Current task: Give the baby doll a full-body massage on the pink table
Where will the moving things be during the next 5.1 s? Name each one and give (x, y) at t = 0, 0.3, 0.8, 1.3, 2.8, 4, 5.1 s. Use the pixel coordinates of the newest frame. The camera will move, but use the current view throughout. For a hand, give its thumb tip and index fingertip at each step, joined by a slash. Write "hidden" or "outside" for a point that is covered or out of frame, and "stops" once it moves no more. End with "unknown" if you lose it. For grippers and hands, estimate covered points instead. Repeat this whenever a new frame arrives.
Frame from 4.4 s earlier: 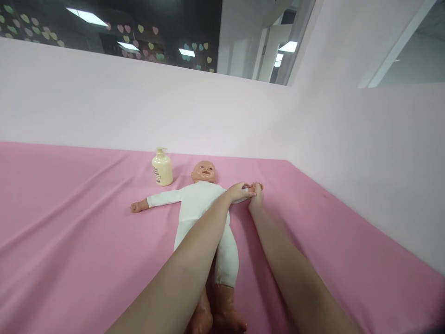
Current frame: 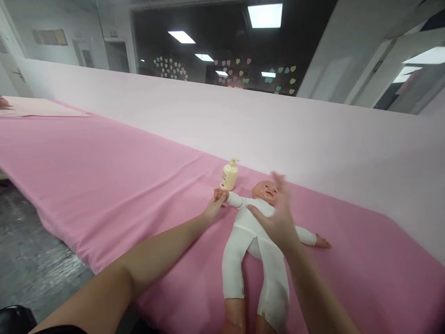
left hand: (227, 190)/(228, 193) (229, 196)/(232, 203) (230, 197)/(230, 207) (232, 201)/(231, 194) (233, 205)/(235, 197) (235, 208)/(236, 197) (222, 190)/(221, 194)
right hand: (251, 203)/(270, 174) (225, 208)/(224, 189) (228, 203)/(222, 196) (229, 209)/(225, 195) (228, 210)/(226, 205) (230, 203)/(225, 205) (233, 210)/(227, 201)

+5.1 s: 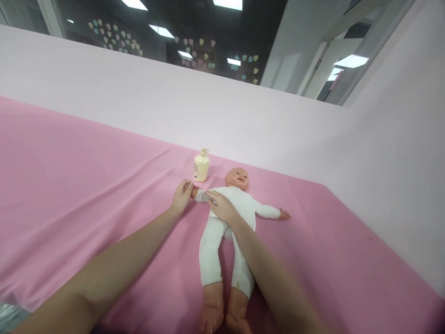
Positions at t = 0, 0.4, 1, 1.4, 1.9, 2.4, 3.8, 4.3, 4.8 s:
baby doll in white onesie: (231, 214) (231, 214) (236, 212) (241, 210) stops
left hand: (194, 182)/(193, 186) (185, 185)/(187, 184) (205, 199)/(205, 194) (224, 242)/(242, 251) (231, 263)/(234, 262) unknown
right hand: (207, 200)/(201, 192) (211, 251)/(200, 238) unknown

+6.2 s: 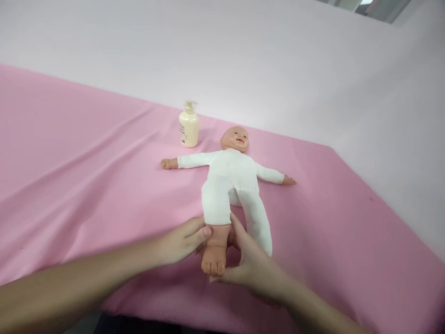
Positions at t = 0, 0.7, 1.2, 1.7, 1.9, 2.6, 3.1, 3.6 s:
left hand: (213, 226)/(224, 233) (217, 246)/(230, 239) (218, 235)/(233, 234) (210, 258)/(235, 233) (218, 242)/(229, 229) (219, 240)/(229, 237) stops
right hand: (204, 281)/(210, 213) (209, 266)/(213, 207) (212, 273)/(214, 207) (212, 252)/(210, 208) (223, 234)/(216, 206) (219, 240)/(209, 213) (223, 239)/(210, 213) (221, 235)/(209, 214)

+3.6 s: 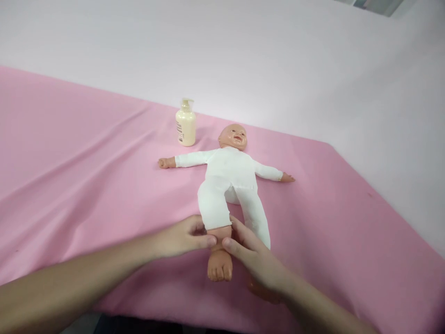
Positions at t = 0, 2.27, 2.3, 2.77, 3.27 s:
right hand: (220, 234)/(208, 214) (245, 204)/(253, 182) (245, 205)/(254, 182) (243, 200)/(267, 181) (248, 203)/(224, 219)

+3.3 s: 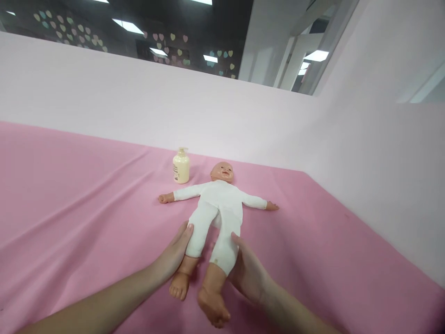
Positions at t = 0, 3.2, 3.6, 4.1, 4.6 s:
right hand: (233, 229)/(215, 247) (225, 274)/(220, 273) (236, 269)/(214, 267) (245, 257)/(223, 269) (246, 241)/(229, 282)

